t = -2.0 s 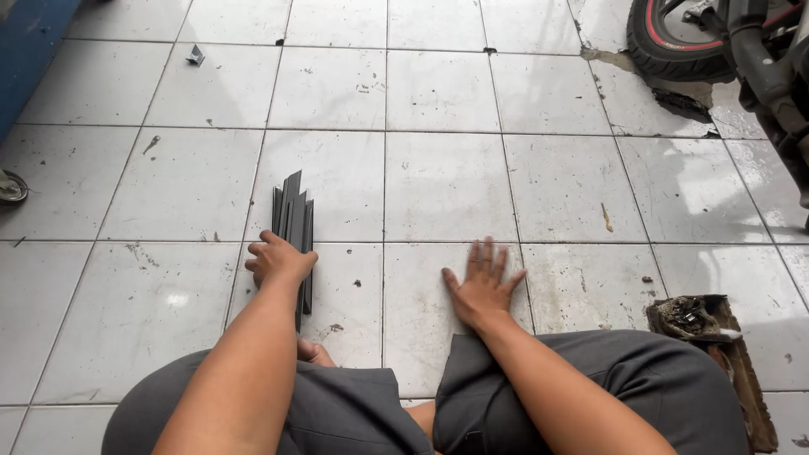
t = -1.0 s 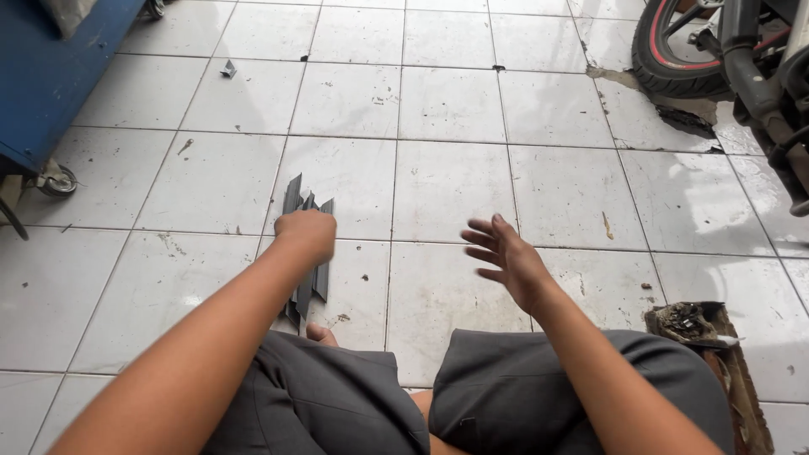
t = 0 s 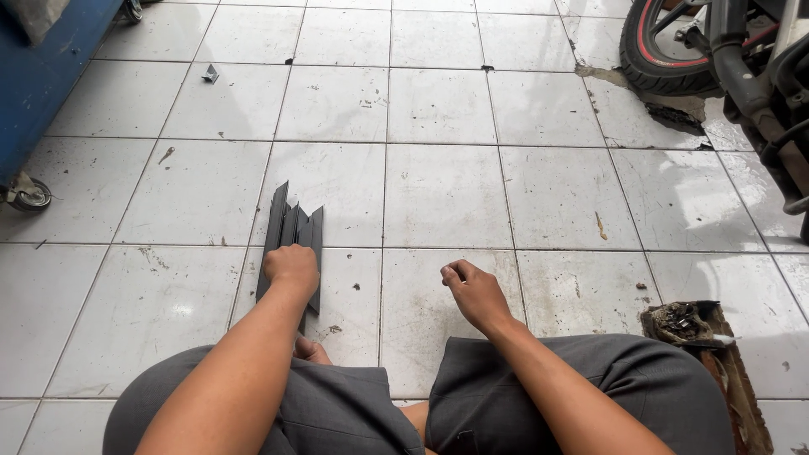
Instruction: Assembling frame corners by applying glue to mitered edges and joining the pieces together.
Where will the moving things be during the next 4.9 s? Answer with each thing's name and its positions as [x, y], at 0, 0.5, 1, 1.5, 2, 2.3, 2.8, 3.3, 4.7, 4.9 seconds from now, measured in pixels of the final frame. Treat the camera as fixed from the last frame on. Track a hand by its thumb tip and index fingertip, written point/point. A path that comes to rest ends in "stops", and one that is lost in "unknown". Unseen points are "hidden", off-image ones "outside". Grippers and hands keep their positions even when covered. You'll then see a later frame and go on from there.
bundle of dark mitered frame strips: [293, 255] [297, 265] [281, 264] [281, 264] [281, 264] [281, 264] [291, 254] [271, 263] stops
dark gray mitered frame strip: [273, 238] [269, 243] [347, 209] [380, 264] [390, 253] [403, 244] [402, 246] [400, 246] [385, 265] [374, 266]
dark gray mitered frame strip: hidden hidden hidden hidden hidden hidden hidden [393, 274] [461, 234] [461, 234]
left hand: [294, 268]/[294, 278] [265, 274]/[258, 269] [365, 228]/[359, 228] [379, 272]/[378, 280] [403, 276]/[390, 293] [364, 282]/[355, 278] [305, 281]/[298, 278] [383, 274]/[396, 268] [417, 301]/[422, 293] [438, 301]/[442, 287]
right hand: [449, 271]/[447, 275] [448, 276]/[448, 277] [443, 273]/[441, 274] [434, 287]/[434, 286] [427, 284]/[430, 281] [449, 282]/[454, 272] [452, 279]/[452, 272] [426, 290]/[423, 278] [480, 304]/[478, 293] [476, 313]/[475, 300]

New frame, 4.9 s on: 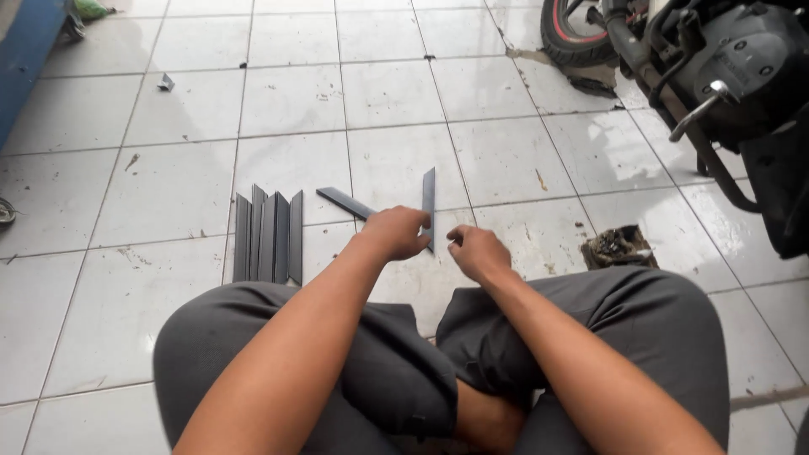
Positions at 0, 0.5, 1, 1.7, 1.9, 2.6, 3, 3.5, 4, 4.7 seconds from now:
dark gray mitered frame strip: [364, 214] [369, 201] [363, 184] [352, 175] [352, 179] [377, 194] [378, 189] [379, 193] [387, 199] [430, 221]
left hand: [423, 238]/[425, 229] [387, 235]/[394, 231] [392, 227]/[401, 204] [388, 199]/[393, 182] [391, 198]/[394, 181] [414, 216]/[419, 203] [422, 225]/[422, 213] [425, 226]/[420, 220] [435, 217]/[423, 229] [461, 251]/[452, 248]
right hand: [455, 247]/[454, 240] [456, 242]/[453, 237] [441, 237]/[423, 210] [395, 240]/[411, 218] [388, 266]/[382, 250] [454, 193]/[430, 207] [452, 188]/[423, 206] [446, 195]/[426, 214] [520, 179]/[517, 170] [667, 364]/[667, 353]

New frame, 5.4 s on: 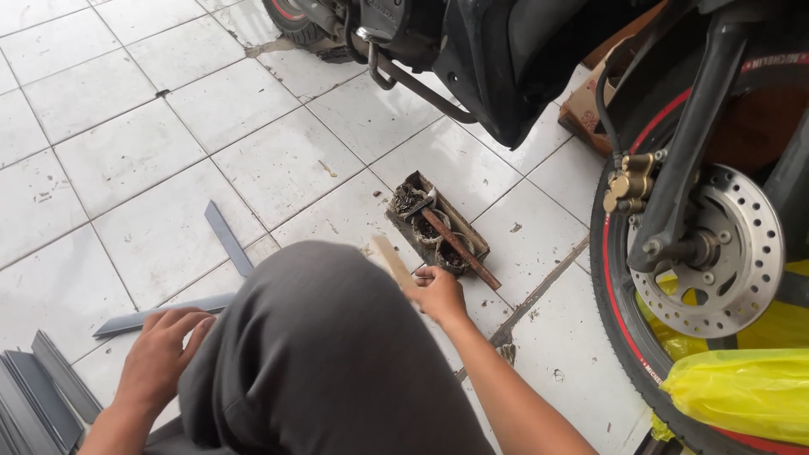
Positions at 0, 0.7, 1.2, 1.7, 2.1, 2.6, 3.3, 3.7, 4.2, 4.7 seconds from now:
dark gray mitered frame strip: [171, 315] [135, 309] [142, 306] [136, 318] [146, 320] [138, 320] [142, 314] [140, 316] [121, 310] [128, 315]
tan cardboard strip: [396, 265] [229, 279] [215, 330] [208, 315] [205, 316] [198, 307] [191, 304] [191, 304] [163, 305] [178, 356]
left hand: [212, 320]/[212, 324] [131, 290]/[132, 282] [170, 307]/[183, 287] [165, 312]/[182, 295] [173, 315]/[191, 296] [167, 315]/[183, 294] [170, 306]/[182, 287] [170, 307]/[180, 289] [151, 302]/[164, 284] [159, 308]/[175, 291]
right hand: [406, 293]/[418, 276] [257, 266]/[242, 258] [242, 296]/[219, 298] [241, 275]/[228, 277] [237, 284]/[231, 281] [230, 284]/[217, 289] [211, 296]/[223, 293] [211, 297]/[224, 299] [208, 289]/[201, 286] [229, 303]/[223, 293]

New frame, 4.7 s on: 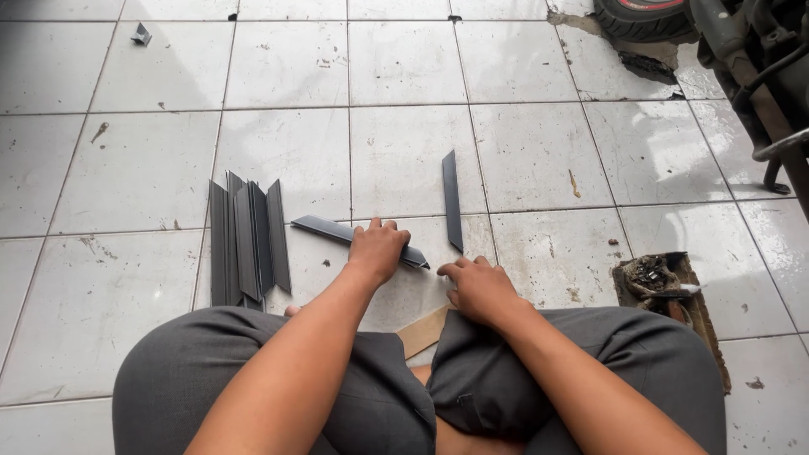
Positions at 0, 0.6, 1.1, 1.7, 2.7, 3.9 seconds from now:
dark gray mitered frame strip: [360, 240] [358, 237] [374, 231] [368, 233] [368, 233] [359, 238]
left hand: [386, 250]/[402, 241] [386, 245]/[400, 233] [396, 247]/[413, 234] [422, 262]/[423, 246] [406, 244]/[403, 242] [407, 252]/[417, 227]
right hand: [453, 292]/[445, 274] [431, 292]/[432, 266] [437, 275]/[438, 265] [457, 270]/[432, 260] [439, 261]/[439, 262] [458, 253]/[469, 250]

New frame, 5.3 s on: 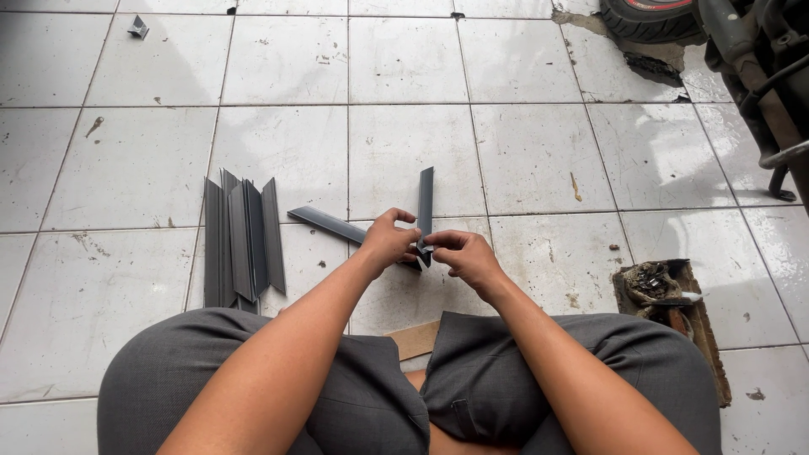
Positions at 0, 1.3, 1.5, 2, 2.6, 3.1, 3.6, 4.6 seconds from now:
left hand: [418, 233]/[410, 222] [397, 264]/[400, 247] [402, 260]/[402, 243] [411, 262]/[409, 246] stops
right hand: [434, 257]/[427, 244] [443, 247]/[449, 241] [440, 244]/[446, 238] [434, 250]/[438, 258] [433, 251]/[439, 260] stops

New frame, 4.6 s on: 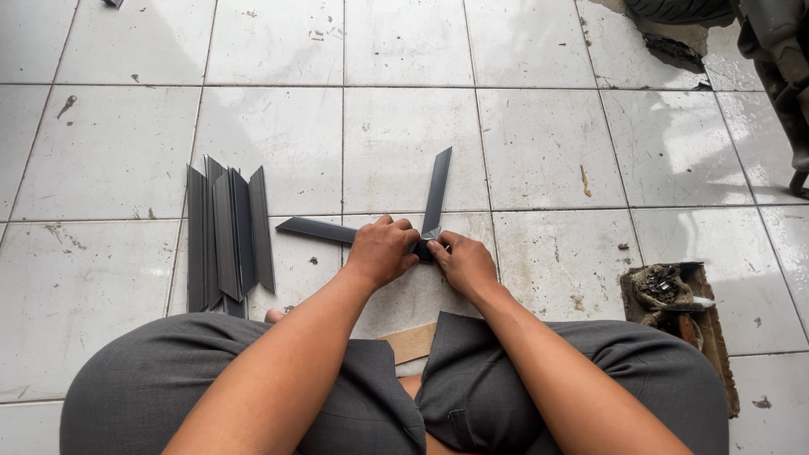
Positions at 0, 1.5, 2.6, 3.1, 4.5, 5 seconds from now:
left hand: [409, 256]/[413, 238] [409, 249]/[427, 242] stops
right hand: [433, 245]/[438, 257] [448, 271]/[432, 265] [453, 271]/[431, 255] [454, 270]/[432, 257] [455, 275]/[441, 274] [448, 277]/[433, 264]

